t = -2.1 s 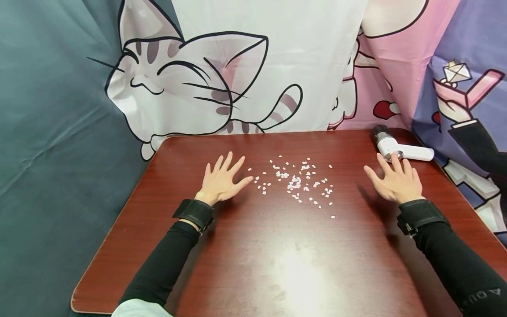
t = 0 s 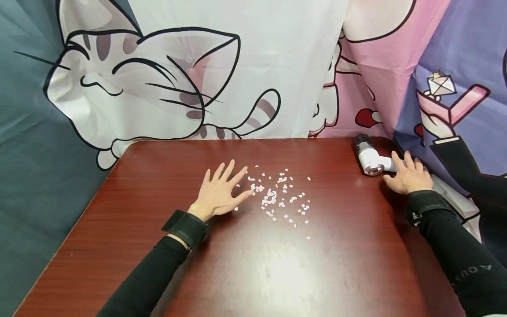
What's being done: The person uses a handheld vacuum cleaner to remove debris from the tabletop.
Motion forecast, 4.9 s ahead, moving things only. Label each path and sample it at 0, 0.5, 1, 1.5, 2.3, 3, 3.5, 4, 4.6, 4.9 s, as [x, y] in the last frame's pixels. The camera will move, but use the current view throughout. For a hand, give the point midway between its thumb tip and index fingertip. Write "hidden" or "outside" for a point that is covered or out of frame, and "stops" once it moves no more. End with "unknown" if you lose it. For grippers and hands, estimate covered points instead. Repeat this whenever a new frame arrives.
white handheld vacuum cleaner: [372, 159] [372, 159] [372, 159] [370, 159] [382, 163] [408, 153] [396, 160] [367, 174] [359, 179] [361, 180]
right hand: [382, 163] [378, 160] [381, 158] [380, 160] [385, 166] [383, 173] [370, 177] [355, 189] [350, 195] [353, 196]

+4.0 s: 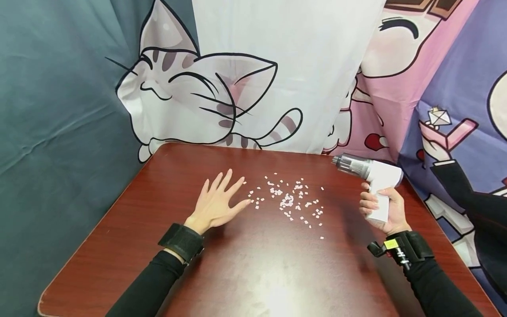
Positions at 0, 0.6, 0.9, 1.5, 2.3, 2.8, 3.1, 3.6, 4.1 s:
white handheld vacuum cleaner: [379, 175] [374, 179] [375, 180] [367, 186] [355, 179] [348, 175] [335, 169] [328, 168] [327, 166]
right hand: [368, 190] [363, 195] [366, 195] [359, 205] [347, 195] [341, 190] [330, 183] [322, 181] [320, 178]

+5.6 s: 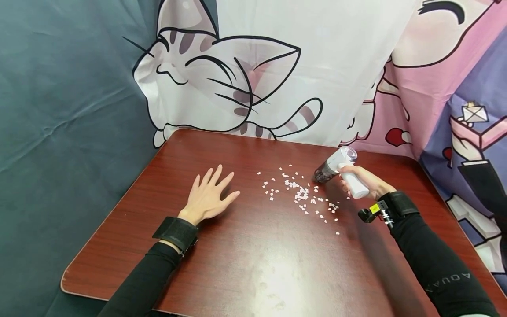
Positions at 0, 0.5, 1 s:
right hand: [334, 174] [337, 177] [342, 181]

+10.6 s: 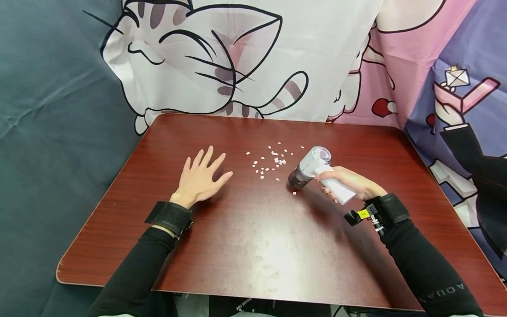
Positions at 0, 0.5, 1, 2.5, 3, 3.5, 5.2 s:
white handheld vacuum cleaner: hidden hidden [300, 160] [296, 140] [289, 135] hidden [321, 130]

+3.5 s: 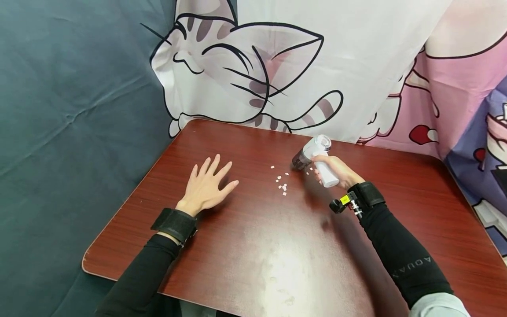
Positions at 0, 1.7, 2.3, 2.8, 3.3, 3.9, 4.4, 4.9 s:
white handheld vacuum cleaner: hidden [354, 150] [336, 154] [321, 155] [305, 157] [304, 162] [303, 166] [308, 169]

